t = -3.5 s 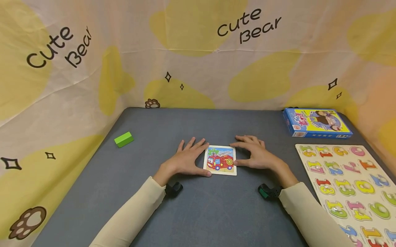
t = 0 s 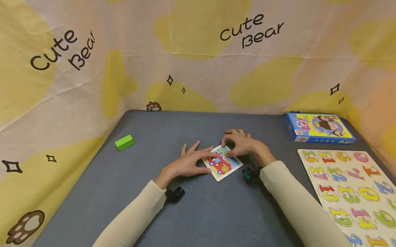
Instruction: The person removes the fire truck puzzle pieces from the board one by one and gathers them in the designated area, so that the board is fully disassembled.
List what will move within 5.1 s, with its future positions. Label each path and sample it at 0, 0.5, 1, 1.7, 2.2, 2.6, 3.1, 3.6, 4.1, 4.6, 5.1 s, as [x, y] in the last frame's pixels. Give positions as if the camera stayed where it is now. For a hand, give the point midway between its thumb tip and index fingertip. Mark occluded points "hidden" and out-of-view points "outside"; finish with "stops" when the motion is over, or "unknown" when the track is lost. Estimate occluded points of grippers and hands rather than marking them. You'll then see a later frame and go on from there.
right hand: [223, 152] [223, 153] [224, 152] [223, 151] [223, 151] [223, 151] [222, 150] [223, 150] [222, 149] [220, 148] [222, 142]

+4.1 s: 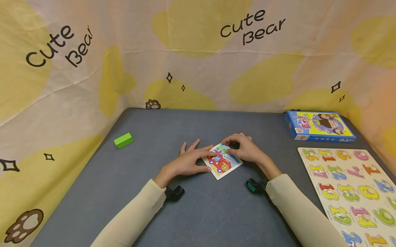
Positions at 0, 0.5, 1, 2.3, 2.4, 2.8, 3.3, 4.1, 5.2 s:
green and blue corner puzzle piece: [223, 148] [222, 146] [223, 143] [222, 129] [222, 129] [221, 127] [220, 124] stops
right hand: [221, 148] [220, 147] [222, 140] [221, 127] [221, 128] [220, 127] [220, 124] [220, 121] [230, 155]

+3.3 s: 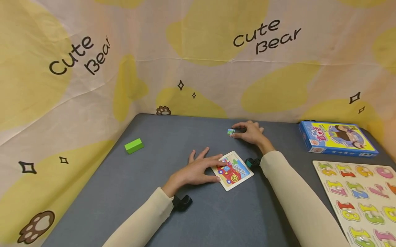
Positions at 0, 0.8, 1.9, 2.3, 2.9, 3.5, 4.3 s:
right hand: [231, 131] [231, 128] [241, 165] [244, 163] [241, 166] [240, 169] [245, 166]

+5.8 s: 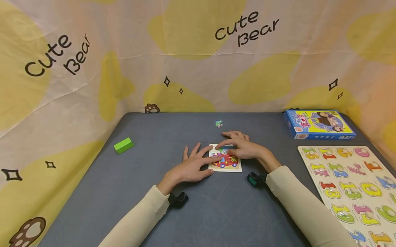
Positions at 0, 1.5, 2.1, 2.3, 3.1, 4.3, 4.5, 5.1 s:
blue puzzle piece with green tab: [224, 150] [223, 148] [223, 148] [222, 148] [223, 147] [226, 137] [228, 133] [230, 128]
right hand: [221, 150] [220, 148] [220, 148] [220, 147] [222, 147] [227, 134] [228, 131] [230, 126]

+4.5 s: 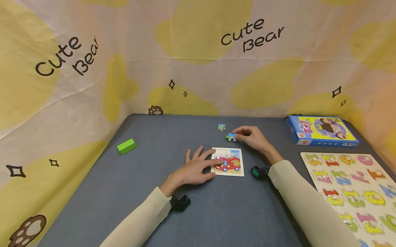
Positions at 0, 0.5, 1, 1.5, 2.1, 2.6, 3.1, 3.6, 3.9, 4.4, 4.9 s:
blue puzzle piece with green tab: [231, 137] [234, 131] [234, 129] stops
right hand: [231, 134] [233, 129] [235, 126] [234, 127] [234, 126] [234, 126] [236, 124] [241, 126] [242, 133] [235, 151] [232, 157]

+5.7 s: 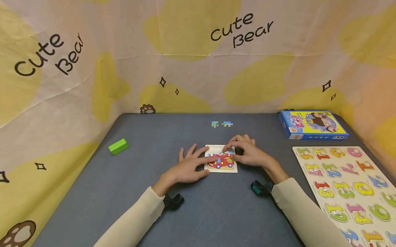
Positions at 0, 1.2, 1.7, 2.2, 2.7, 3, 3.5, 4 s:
blue corner puzzle piece with red tab: [229, 152] [229, 149] [230, 146] [235, 141] [241, 134] [242, 131] [242, 126] [241, 125]
right hand: [225, 155] [226, 149] [228, 145] [233, 139] [239, 131] [240, 128] [241, 124] [240, 122]

